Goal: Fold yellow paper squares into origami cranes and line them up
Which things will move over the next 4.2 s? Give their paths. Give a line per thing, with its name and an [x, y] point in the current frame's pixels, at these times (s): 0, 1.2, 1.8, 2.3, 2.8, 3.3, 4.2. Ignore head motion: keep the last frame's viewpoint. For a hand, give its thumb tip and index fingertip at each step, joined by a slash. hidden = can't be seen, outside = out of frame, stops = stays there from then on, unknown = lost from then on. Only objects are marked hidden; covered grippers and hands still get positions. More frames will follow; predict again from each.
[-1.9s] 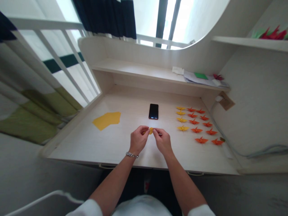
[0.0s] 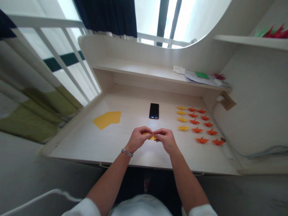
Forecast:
left hand: [151, 135]/[153, 134] [153, 135]/[152, 133] [153, 135]/[153, 134] [151, 134]/[151, 131] [151, 127]/[150, 124] [154, 131]/[153, 131] [152, 134]/[152, 131]

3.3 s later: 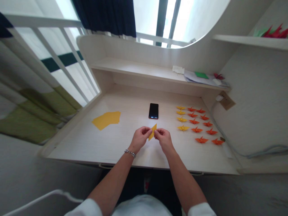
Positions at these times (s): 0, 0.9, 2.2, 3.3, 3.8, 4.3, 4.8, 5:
partly folded yellow paper crane: [153, 132] [152, 134] [153, 138] [152, 138] [152, 138] [149, 133] [151, 135] [151, 136]
left hand: [153, 131]/[152, 131] [152, 134]/[152, 131] [151, 138]/[152, 137] [153, 136]/[152, 133] [151, 136]/[150, 133] [149, 133]/[149, 129] [148, 134]/[148, 129] [151, 136]/[151, 134]
right hand: [154, 131]/[154, 132] [154, 134]/[153, 131] [153, 136]/[152, 135] [153, 136]/[154, 134] [154, 137]/[156, 134] [153, 134]/[152, 132] stops

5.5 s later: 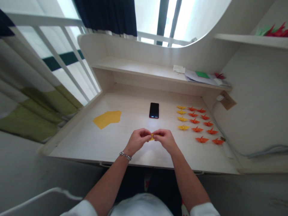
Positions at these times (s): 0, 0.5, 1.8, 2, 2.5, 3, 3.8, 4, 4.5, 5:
partly folded yellow paper crane: [152, 137] [153, 139] [152, 139] [153, 139] [152, 138] [150, 128] stops
left hand: [152, 137]/[152, 136] [151, 138]/[152, 137] [152, 137]/[149, 134] [152, 136]/[150, 133] [151, 135]/[151, 129] [151, 132]/[149, 130] [151, 130]/[148, 128] [151, 130]/[148, 128] [151, 130]/[150, 129] [151, 131]/[151, 130]
right hand: [153, 137]/[152, 134] [154, 137]/[153, 135] [153, 138]/[153, 136] [154, 137]/[153, 133] [155, 138]/[154, 135] [155, 131]/[153, 129] stops

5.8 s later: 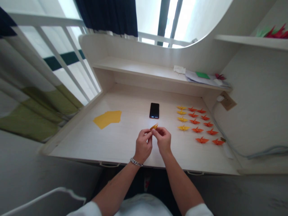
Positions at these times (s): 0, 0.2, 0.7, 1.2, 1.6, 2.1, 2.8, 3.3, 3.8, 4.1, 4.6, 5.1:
partly folded yellow paper crane: [154, 128] [156, 128] [156, 128] [155, 129] [152, 133] [152, 135] [152, 137] stops
left hand: [152, 135]/[156, 131] [154, 136]/[156, 131] [154, 133]/[155, 132] [153, 132]/[153, 130] stops

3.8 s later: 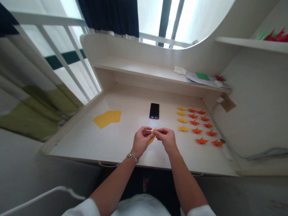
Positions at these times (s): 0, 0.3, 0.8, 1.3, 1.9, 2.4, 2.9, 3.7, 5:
partly folded yellow paper crane: [152, 137] [152, 137] [153, 138] [152, 139] [153, 141] [154, 140] [153, 138] [152, 129] [153, 134]
left hand: [156, 133]/[151, 130] [156, 135]/[152, 130] [156, 136]/[153, 131] [157, 136]/[152, 131] [158, 137]/[152, 133] [158, 138]/[153, 133] [156, 136]/[151, 131] [150, 130]/[148, 129] [153, 133]/[152, 132]
right hand: [155, 132]/[155, 131] [155, 132]/[156, 132] [156, 131]/[157, 132] [156, 130]/[160, 128] [154, 135]/[156, 136] [156, 130]/[156, 133] [156, 129]/[156, 132] [153, 131]/[157, 124] [155, 134]/[155, 131]

